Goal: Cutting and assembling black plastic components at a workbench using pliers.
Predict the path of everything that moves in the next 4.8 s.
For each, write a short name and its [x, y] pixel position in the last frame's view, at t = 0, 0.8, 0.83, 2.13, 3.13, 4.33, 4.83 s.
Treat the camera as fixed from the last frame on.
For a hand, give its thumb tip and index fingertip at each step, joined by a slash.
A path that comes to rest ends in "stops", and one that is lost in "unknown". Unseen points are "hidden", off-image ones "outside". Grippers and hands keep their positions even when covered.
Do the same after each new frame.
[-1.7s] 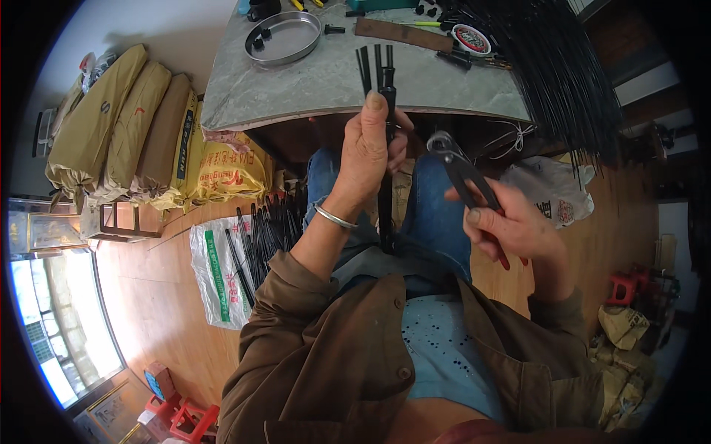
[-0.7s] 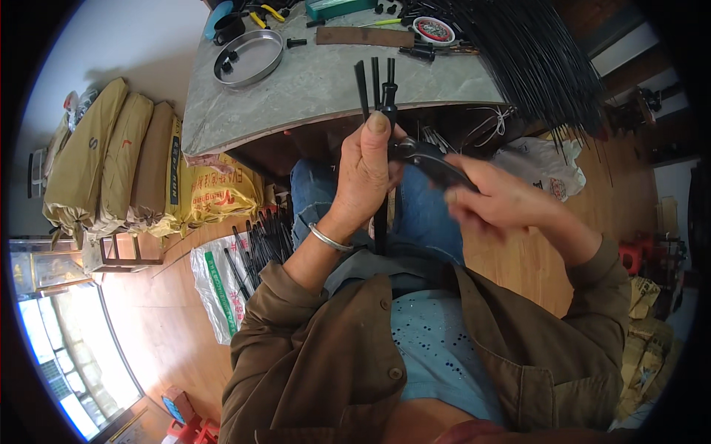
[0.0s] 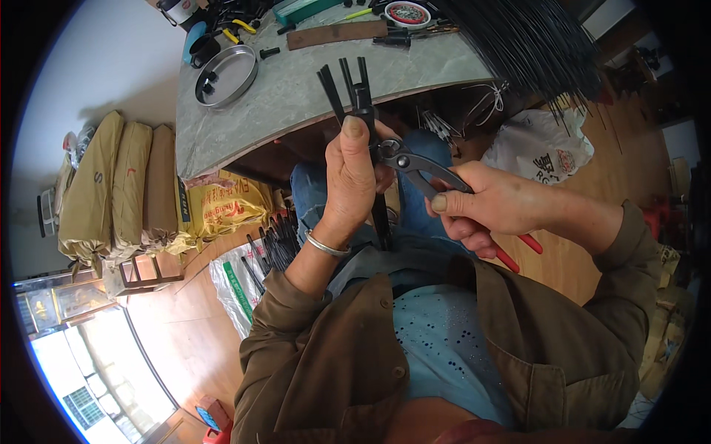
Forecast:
red-handled end-cutting pliers: [450, 191] [462, 179] [462, 178] [447, 146] [449, 174] [406, 70] [396, 68]
bundle of black umbrella ribs: [370, 153] [381, 151] [382, 151] [387, 149] [376, 151] [288, 140] [151, 162]
left hand: [345, 113]/[394, 145] [357, 105]/[402, 141] [359, 106]/[402, 142] [373, 105]/[406, 131] [341, 103]/[389, 134] [223, 99]/[264, 102] unknown
right hand: [436, 206]/[444, 216] [459, 197]/[450, 199] [459, 199]/[450, 201] [457, 149]/[460, 137] [432, 187]/[432, 191] [380, 77]/[397, 61] [357, 253]/[347, 248]

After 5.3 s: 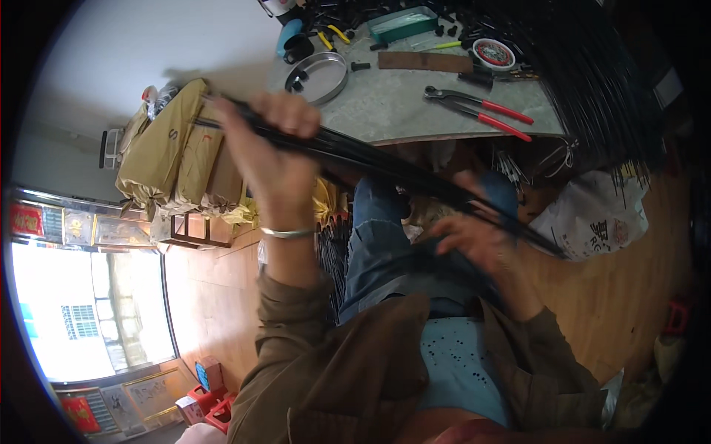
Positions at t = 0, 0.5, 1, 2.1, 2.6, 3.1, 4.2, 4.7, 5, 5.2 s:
bundle of black umbrella ribs: [372, 161] [488, 197] [434, 212] [424, 201] [420, 188] [426, 184] [434, 191] [433, 193] [437, 192] [439, 192]
small black plastic cap: [302, 75] [302, 75] [302, 75] [302, 75] [347, 87] [412, 110] [425, 134] stops
left hand: [207, 105]/[259, 115] [477, 203]/[471, 165] [437, 181]/[439, 170] [385, 111]/[391, 123] [309, 77]/[307, 70] [399, 103]/[413, 99] [418, 124]/[425, 126] [425, 128]/[425, 126] [433, 139]/[433, 125] [432, 139]/[433, 123]
right hand: [490, 229]/[452, 185] [466, 197]/[470, 193] [430, 210]/[442, 202] [421, 185]/[423, 178] [415, 184]/[416, 179] [419, 164]/[421, 165] [425, 176]/[427, 177] [423, 175]/[427, 177] [426, 171]/[430, 176] [433, 165]/[432, 172]

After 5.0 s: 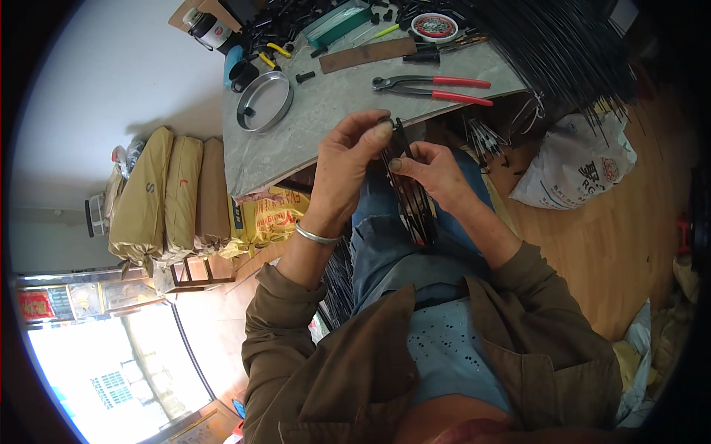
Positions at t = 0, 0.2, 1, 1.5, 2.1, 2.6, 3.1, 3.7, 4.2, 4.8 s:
bundle of black umbrella ribs: [408, 183] [409, 182] [413, 194] [402, 182] [406, 197] [404, 209] [403, 204] [404, 208] [406, 205] [395, 210]
small black plastic cap: [386, 122] [383, 124] [394, 144] [389, 126] [371, 146] [372, 160] [367, 153] [373, 157] [383, 150] hidden
left hand: [387, 133]/[385, 118] [387, 133]/[384, 116] [385, 147]/[397, 126] [393, 127]/[389, 119] [386, 155]/[376, 143] [397, 171]/[390, 161] [376, 148]/[389, 151] [381, 155]/[396, 162] [366, 146]/[396, 159] [363, 150]/[393, 161]
right hand: [393, 164]/[398, 167] [397, 157]/[399, 163] [399, 173]/[406, 177] [389, 160]/[403, 169] [396, 165]/[405, 173] [393, 188]/[408, 198] [398, 165]/[404, 158] [407, 148]/[414, 150] [404, 149]/[412, 137] [435, 88]/[444, 78]

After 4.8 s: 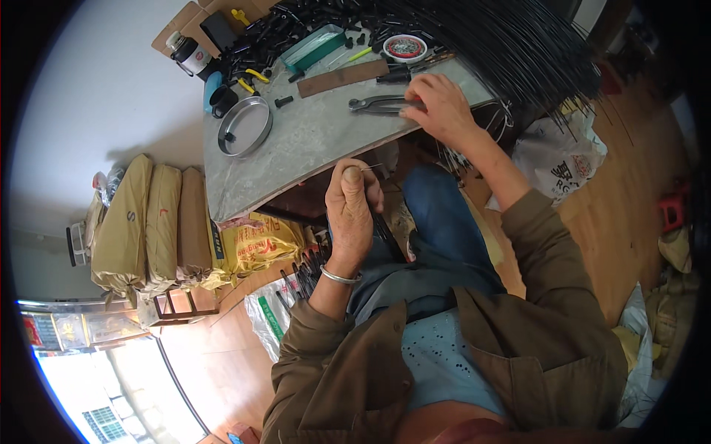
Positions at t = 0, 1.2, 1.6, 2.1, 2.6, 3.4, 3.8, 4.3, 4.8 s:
red-handled end-cutting pliers: [404, 107] [424, 174] [421, 190] [416, 191] [423, 208] [420, 217] [417, 226] [422, 55] [409, 35]
bundle of black umbrella ribs: [378, 222] [369, 223] [370, 223] [356, 228] [356, 236] [355, 240] [357, 241] [359, 227] [346, 209]
small black plastic cap: hidden hidden hidden hidden hidden hidden hidden [344, 187] [332, 180]
left hand: [344, 167]/[372, 177] [337, 158]/[370, 172] [344, 158]/[374, 176] [320, 164]/[366, 177] [323, 167]/[366, 186] [331, 169]/[373, 193] [334, 170]/[377, 194] [321, 166]/[364, 182] [310, 161]/[353, 174]
right hand: [407, 106]/[415, 96] [440, 196]/[437, 174] [443, 219]/[436, 212] [440, 217]/[433, 207] [441, 216]/[440, 217] [414, 229]/[430, 242] [407, 233]/[430, 255] [412, 64]/[418, 58] [408, 43]/[412, 39]

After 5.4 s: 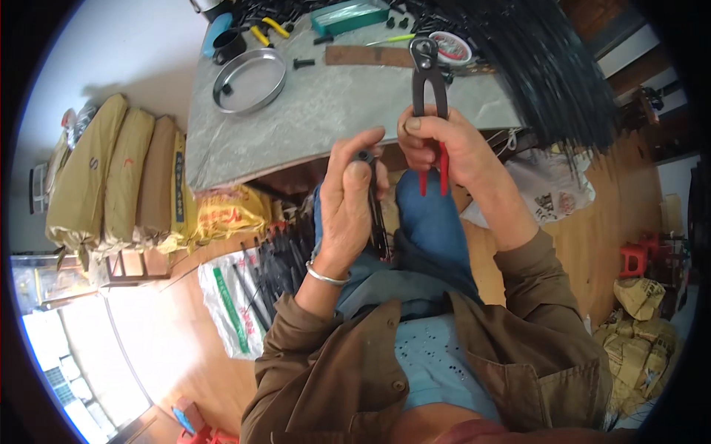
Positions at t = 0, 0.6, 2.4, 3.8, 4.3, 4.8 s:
red-handled end-cutting pliers: [430, 111] [409, 163] hidden [406, 177] stops
bundle of black umbrella ribs: [375, 211] [374, 240] [366, 245] stops
small black plastic cap: [363, 158] [359, 181] [357, 186] [355, 191] [354, 192] hidden
left hand: [363, 163]/[376, 136] [344, 184]/[370, 157] [341, 190]/[368, 165] stops
right hand: [413, 118]/[414, 133] [381, 179]/[373, 182] unknown

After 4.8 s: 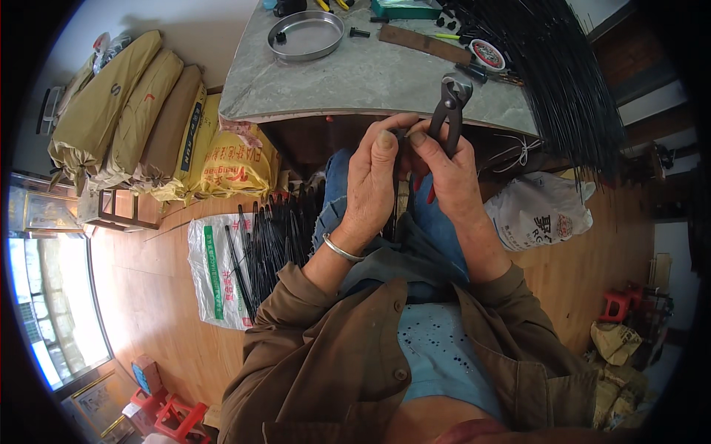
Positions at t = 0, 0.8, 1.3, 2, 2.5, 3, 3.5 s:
red-handled end-cutting pliers: [444, 137] [418, 168] [450, 202] [460, 218] [472, 209] [454, 146] [462, 93]
bundle of black umbrella ribs: [394, 194] [390, 197] [388, 197] [410, 210] [411, 206] [404, 171] [256, 231]
small black plastic cap: hidden hidden [389, 152] [407, 171] [410, 165] hidden hidden
right hand: [415, 137]/[409, 140] [402, 152]/[404, 141] [441, 214]/[427, 215] [442, 228]/[440, 236] [461, 221]/[461, 224] [439, 160]/[443, 148] [444, 98]/[459, 82]

